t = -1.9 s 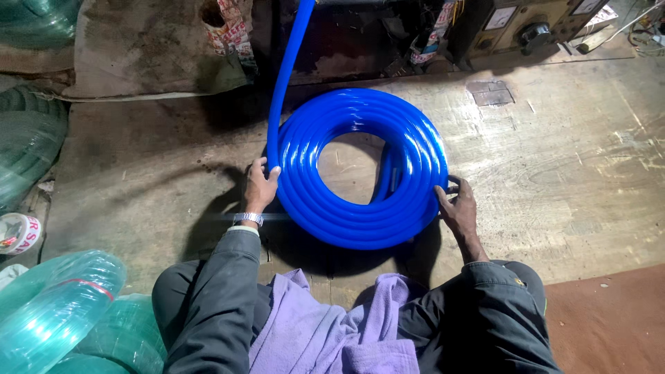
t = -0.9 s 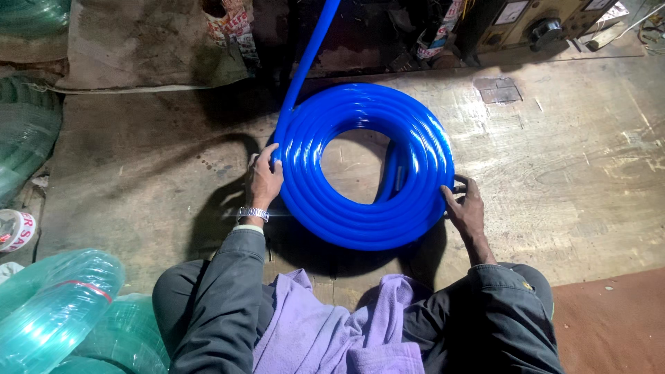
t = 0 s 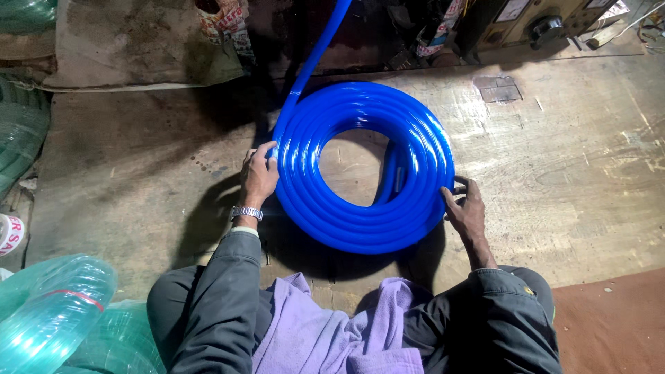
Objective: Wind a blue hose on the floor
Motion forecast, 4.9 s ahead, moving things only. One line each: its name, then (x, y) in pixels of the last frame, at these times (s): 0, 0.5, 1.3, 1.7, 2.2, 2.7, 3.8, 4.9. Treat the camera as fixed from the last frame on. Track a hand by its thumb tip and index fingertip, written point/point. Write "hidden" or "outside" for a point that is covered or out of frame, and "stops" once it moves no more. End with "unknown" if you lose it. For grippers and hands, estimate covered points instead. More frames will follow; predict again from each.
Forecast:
right hand: (442, 186)/(457, 178) (439, 167)/(448, 154) outside outside (446, 18)/(446, 15) (428, 48)/(433, 42) (420, 77)/(435, 70) (464, 45)/(478, 18)

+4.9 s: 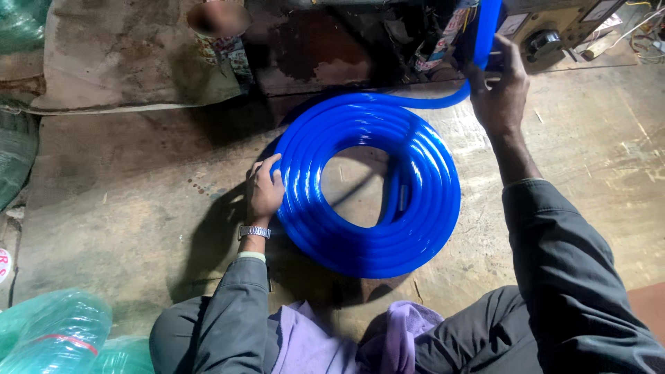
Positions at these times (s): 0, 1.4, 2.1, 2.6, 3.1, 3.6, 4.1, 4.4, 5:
blue coiled hose: (368, 136) (372, 138) (375, 139) (373, 139) (371, 138) (404, 149) (421, 151) (429, 152) (424, 147)
left hand: (276, 171)/(279, 154) (274, 173)/(279, 155) (278, 184)/(277, 162) (274, 192)/(274, 174) (318, 126)/(321, 111) (539, 6)/outside (595, 86)/(542, 81) (493, 136)/(467, 102) (463, 172)/(456, 145)
right hand: (472, 67)/(486, 40) (468, 141)/(487, 134) (464, 163)/(485, 156) (464, 180)/(480, 169) (464, 189)/(474, 180) (456, 197)/(466, 188) (463, 197)/(468, 187) (479, 184)/(476, 180) (459, 189)/(476, 180)

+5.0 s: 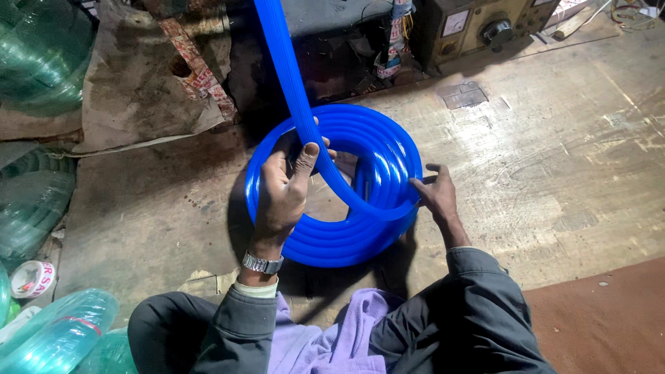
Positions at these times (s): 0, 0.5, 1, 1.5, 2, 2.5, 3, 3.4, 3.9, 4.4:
blue coiled hose: (343, 138) (339, 137) (330, 139) (325, 140) (329, 140) (327, 142) (323, 142) (324, 144) stops
left hand: (314, 144)/(320, 126) (317, 162)/(323, 145) (304, 186)/(311, 171) (302, 194)/(310, 180) (308, 202)/(317, 192) (268, 155)/(270, 150) (240, 181)/(241, 170) (240, 187)/(237, 173) (224, 179)/(233, 178) (242, 193)/(248, 190)
right hand: (408, 176)/(429, 167) (412, 177)/(429, 168) (411, 179)/(430, 171) (399, 228)/(394, 201) (374, 250)/(365, 235) (374, 250)/(365, 235) (383, 251)/(373, 230) (393, 245)/(381, 227) (401, 238)/(390, 227) (404, 241)/(392, 232)

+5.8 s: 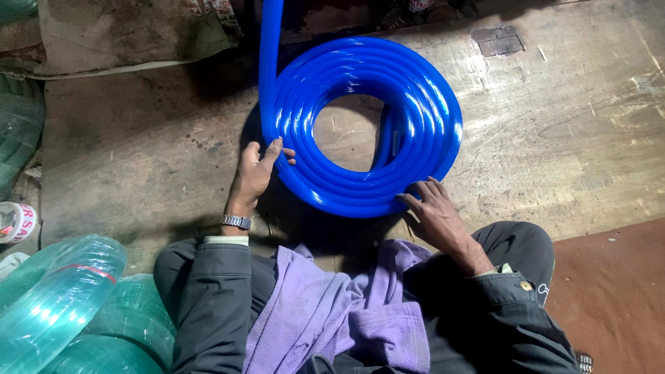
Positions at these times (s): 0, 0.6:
left hand: (295, 134)/(286, 155) (282, 138)/(268, 138)

